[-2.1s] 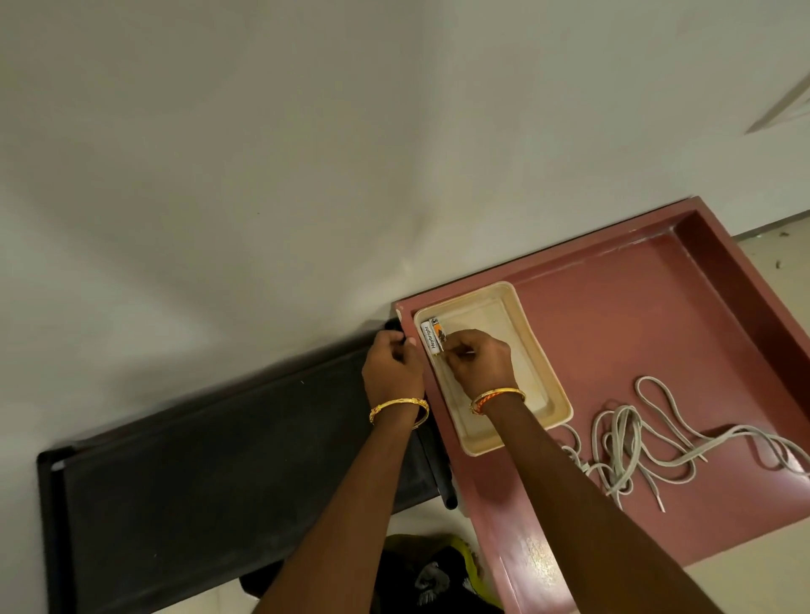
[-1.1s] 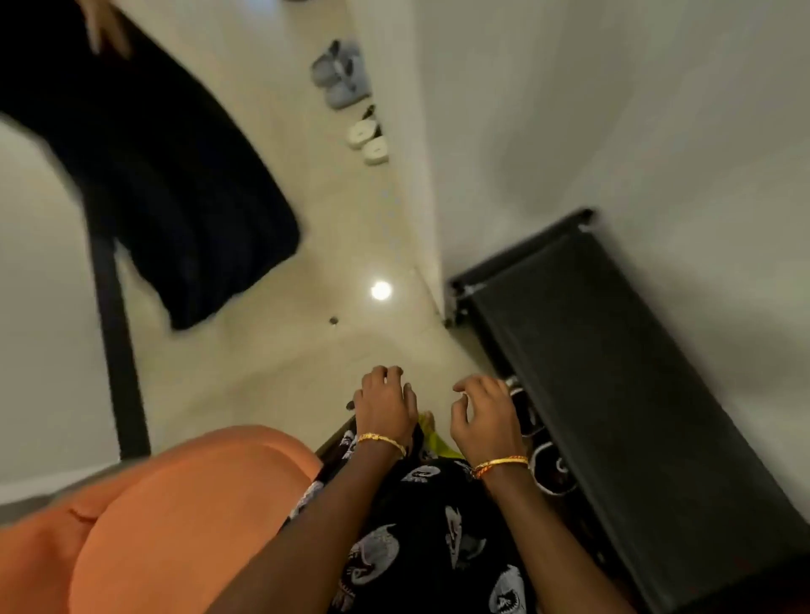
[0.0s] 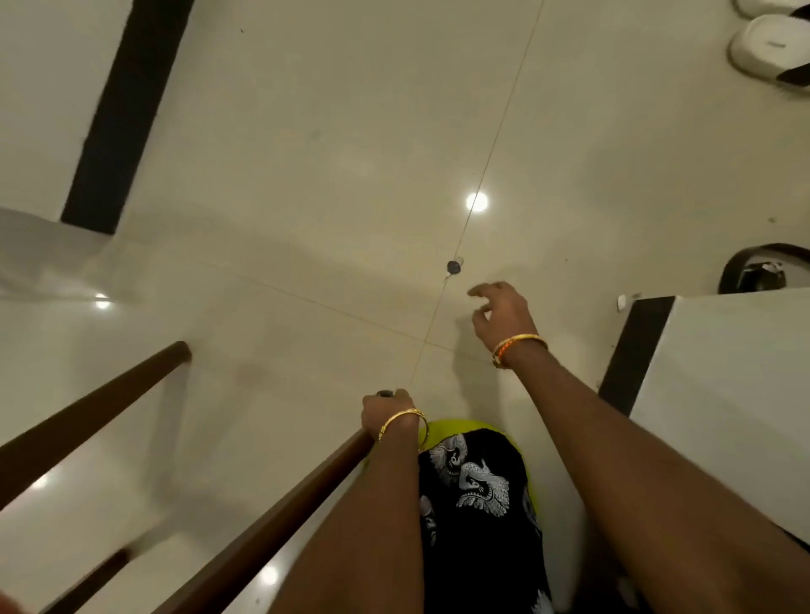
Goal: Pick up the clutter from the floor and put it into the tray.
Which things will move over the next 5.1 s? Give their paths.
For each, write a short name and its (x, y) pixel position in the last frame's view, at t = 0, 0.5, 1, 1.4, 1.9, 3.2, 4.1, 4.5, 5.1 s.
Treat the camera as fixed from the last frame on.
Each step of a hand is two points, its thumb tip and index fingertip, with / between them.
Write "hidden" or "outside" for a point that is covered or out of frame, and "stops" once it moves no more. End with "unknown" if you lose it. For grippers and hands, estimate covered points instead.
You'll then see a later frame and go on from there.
black-headed key: (453, 267) (451, 296) (491, 372) (562, 595) outside outside outside stops
key with oval black head: (385, 394) (389, 385) (425, 378) (542, 571) outside outside outside stops
left hand: (401, 393)/(391, 405) (398, 383)/(393, 390) (434, 389)/(436, 383) (532, 613)/(535, 613) outside outside unknown
right hand: (481, 309)/(470, 289) (463, 302)/(455, 294) (496, 390)/(492, 378) (582, 613)/outside outside outside unknown

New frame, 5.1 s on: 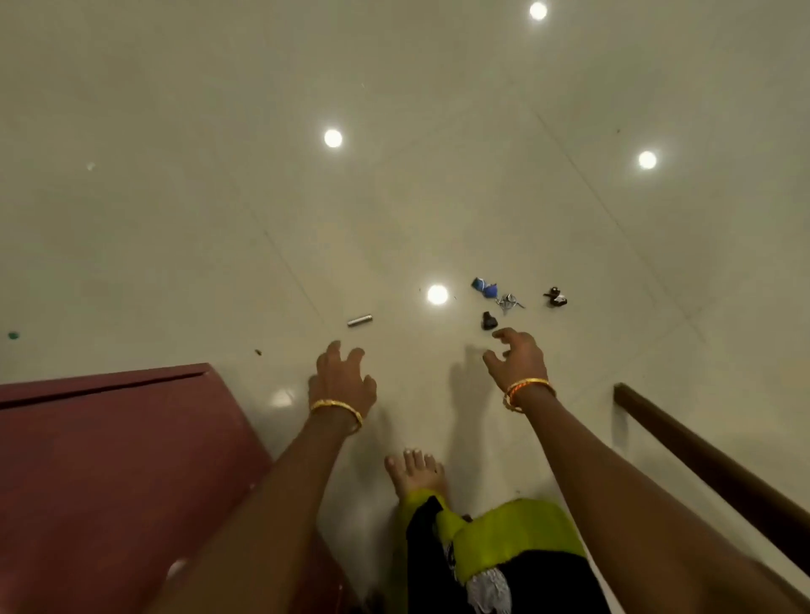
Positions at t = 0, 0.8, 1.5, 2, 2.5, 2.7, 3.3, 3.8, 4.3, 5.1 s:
silver battery: (359, 320) (362, 327) outside outside outside outside outside stops
round black figurine: (489, 320) (455, 323) outside outside outside outside outside stops
black and white figurine: (554, 297) (554, 297) (554, 297) (554, 297) (554, 297) (554, 297) (554, 297) (554, 297) (554, 297) (550, 280)
left hand: (366, 373)/(357, 346) (361, 331)/(356, 331) outside outside outside outside outside (158, 514)/(176, 532) (487, 304)/(480, 296) (492, 315)/(487, 291)
right hand: (487, 351)/(493, 335) (450, 333)/(456, 323) outside outside outside outside outside (365, 370)/(352, 356) (580, 310)/(581, 296) (541, 289)/(542, 279)

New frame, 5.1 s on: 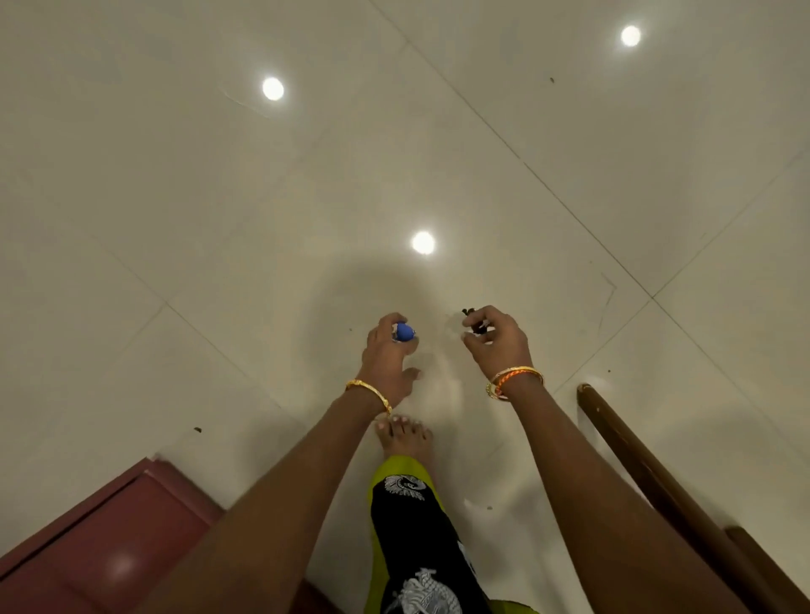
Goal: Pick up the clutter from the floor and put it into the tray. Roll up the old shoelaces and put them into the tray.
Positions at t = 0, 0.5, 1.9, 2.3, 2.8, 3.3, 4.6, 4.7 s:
blue figure keychain: (404, 332) outside outside outside outside stops
black and white figurine: (476, 322) (145, 502) outside outside outside stops
left hand: (419, 371)/(413, 339) outside outside outside outside outside unknown
right hand: (467, 334)/(466, 324) (169, 512)/(140, 535) outside outside outside outside unknown

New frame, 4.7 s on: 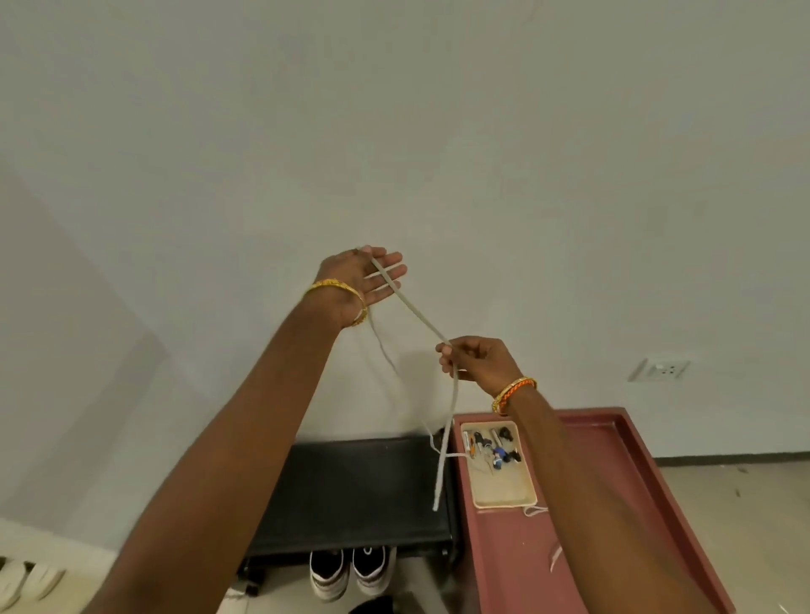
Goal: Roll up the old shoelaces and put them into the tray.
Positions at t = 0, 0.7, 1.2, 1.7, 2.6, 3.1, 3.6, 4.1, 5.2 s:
white shoelace: (423, 318) (358, 225) (261, 85) (306, 78) (337, 20) (353, 3) (325, 5) outside outside
left hand: (370, 253)/(384, 256) (350, 166)/(354, 171) (284, 85)/(294, 88) (345, 11)/(361, 41) (336, 13)/(342, 59) (367, 24)/(363, 66) outside/(329, 14) (377, 16)/(375, 56) outside/(362, 51)
right hand: (444, 350)/(437, 354) (366, 150)/(371, 169) (396, 75)/(386, 105) outside (361, 19)/outside (371, 27)/(365, 6) (350, 9)/outside outside outside

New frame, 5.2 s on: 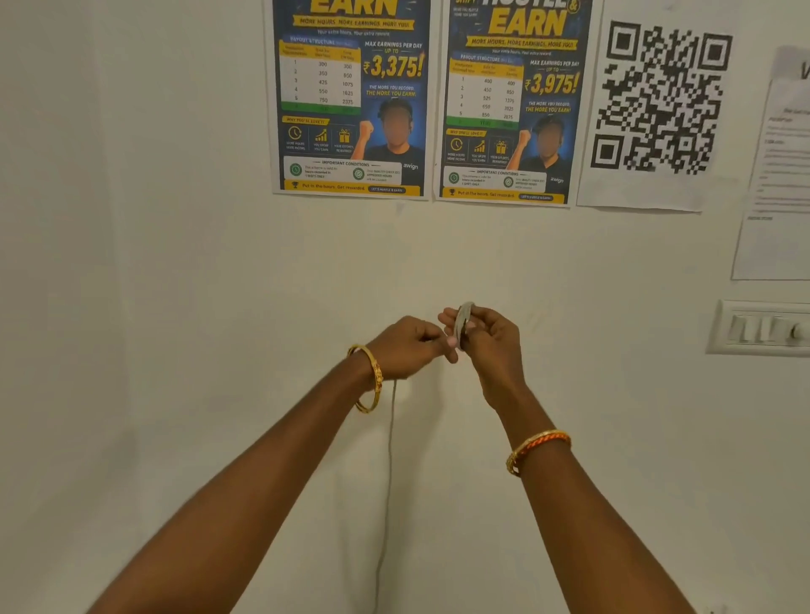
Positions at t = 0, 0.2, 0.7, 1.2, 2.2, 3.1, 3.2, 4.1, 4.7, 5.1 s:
white shoelace: (462, 324) (452, 343) (458, 322) (453, 368) (449, 372) (441, 384) (441, 375) (445, 438) outside outside
left hand: (455, 335)/(456, 358) (447, 305)/(440, 323) (445, 349)/(454, 373) (441, 316)/(431, 330) (432, 340)/(429, 367) (419, 342)/(415, 364) (420, 354)/(419, 378) (436, 414)/(443, 417) (520, 609)/outside outside
right hand: (471, 327)/(457, 310) (463, 348)/(444, 335) (465, 328)/(453, 304) (461, 355)/(438, 365) (458, 362)/(439, 371) (443, 366)/(422, 382) (445, 355)/(424, 365) (443, 409)/(437, 432) (520, 591)/(516, 612) outside

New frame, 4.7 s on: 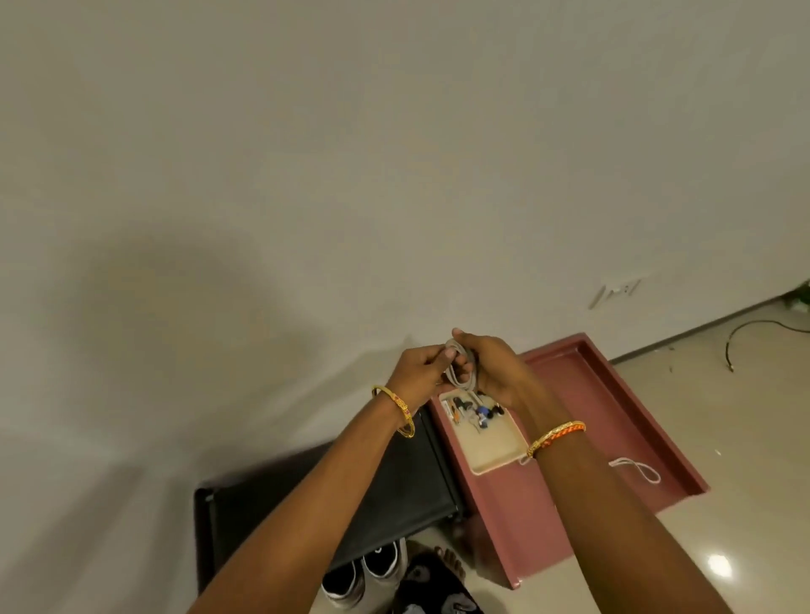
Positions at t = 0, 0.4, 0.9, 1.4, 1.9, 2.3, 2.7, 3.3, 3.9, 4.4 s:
white shoelace: (461, 366) (476, 415) (476, 457) (484, 447) (479, 447) (479, 447) (479, 447) hidden hidden hidden
white shoelace: (633, 468) (633, 468) (633, 468) (633, 468) (591, 460) (509, 404) (337, 291) outside hidden hidden
left hand: (453, 352)/(465, 361) (472, 402)/(471, 404) (477, 432)/(471, 434) (492, 451)/(487, 442) (502, 463)/(507, 452) (501, 402)/(515, 384) (341, 276)/(359, 302) outside unknown
right hand: (453, 335)/(449, 356) (481, 402)/(482, 406) (494, 449)/(493, 449) (550, 484)/(564, 492) (565, 480)/(554, 478) (500, 394)/(501, 412) (321, 229)/(286, 226) outside unknown

